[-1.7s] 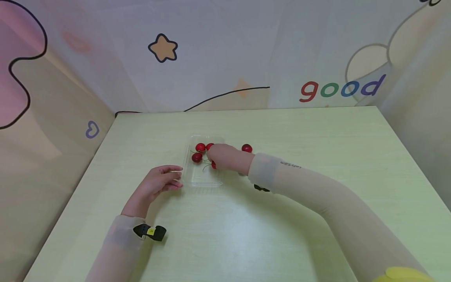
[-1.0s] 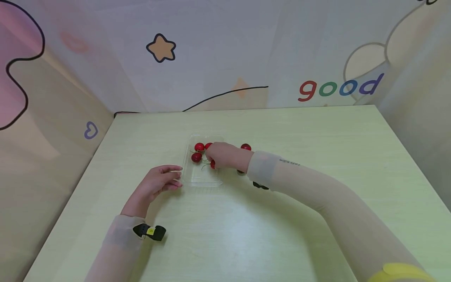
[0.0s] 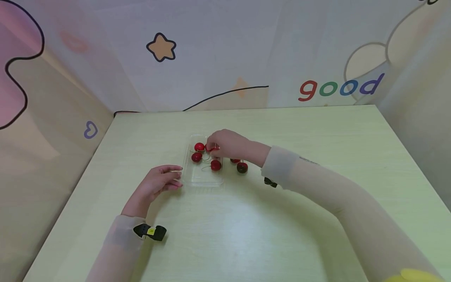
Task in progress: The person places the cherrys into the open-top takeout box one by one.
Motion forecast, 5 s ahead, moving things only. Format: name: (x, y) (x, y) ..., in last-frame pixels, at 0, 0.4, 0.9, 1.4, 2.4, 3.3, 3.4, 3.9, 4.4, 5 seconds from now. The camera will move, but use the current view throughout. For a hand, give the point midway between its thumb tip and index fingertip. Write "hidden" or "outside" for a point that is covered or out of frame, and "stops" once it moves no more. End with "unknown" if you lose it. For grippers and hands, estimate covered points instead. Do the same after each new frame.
red cherry: (246, 148) (246, 148) (246, 148) (246, 148) (245, 148) (245, 148) (245, 148) (245, 147) (243, 144) (237, 139)
right hand: (214, 153) (219, 147) (230, 142) (239, 141) (245, 145) (245, 147) (245, 147) (245, 145) (243, 143) (237, 140)

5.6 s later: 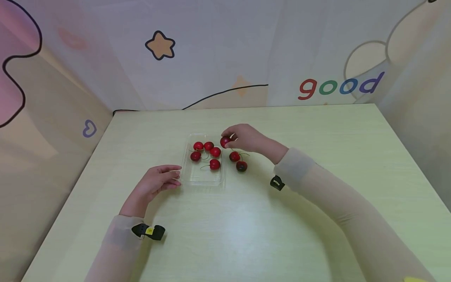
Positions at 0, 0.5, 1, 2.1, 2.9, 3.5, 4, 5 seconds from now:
red cherry: (225, 142) (217, 146) (207, 152) (196, 162) stops
right hand: (226, 142) (218, 147) (209, 151) (199, 161) stops

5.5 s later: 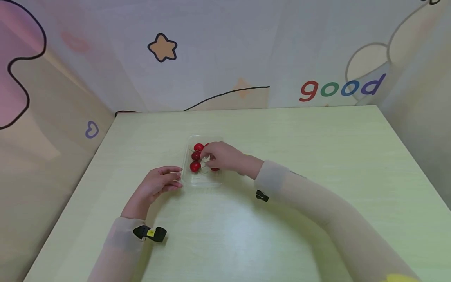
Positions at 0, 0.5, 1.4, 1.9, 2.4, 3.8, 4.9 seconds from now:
right hand: (208, 160) (221, 156) (240, 164) (243, 165) (242, 166) (248, 171) (247, 165)

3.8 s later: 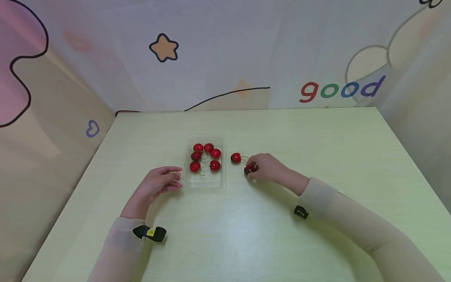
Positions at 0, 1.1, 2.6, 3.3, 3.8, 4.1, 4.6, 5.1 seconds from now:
dark red cherry: (249, 171) (247, 165) (227, 159) (215, 164) (212, 167) (211, 169) (211, 171) (212, 173)
right hand: (248, 171) (247, 165) (229, 160) (218, 164) (215, 169) (214, 170) (216, 173) (216, 175)

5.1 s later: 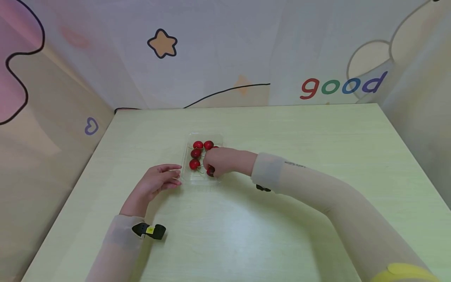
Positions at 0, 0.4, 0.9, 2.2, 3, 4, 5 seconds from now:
right hand: (216, 173) (217, 173) (217, 171) (215, 169) (219, 153) (235, 153) (237, 155)

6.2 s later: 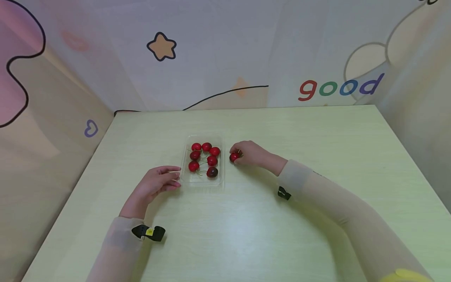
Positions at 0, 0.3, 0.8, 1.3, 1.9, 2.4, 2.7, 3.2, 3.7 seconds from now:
red cherry: (234, 157) (234, 157) (235, 157) (231, 150) (222, 146) (217, 147) (214, 148) (206, 152) (200, 156)
right hand: (234, 157) (235, 157) (235, 156) (232, 151) (223, 148) (219, 149) (214, 150) (208, 153) (202, 156)

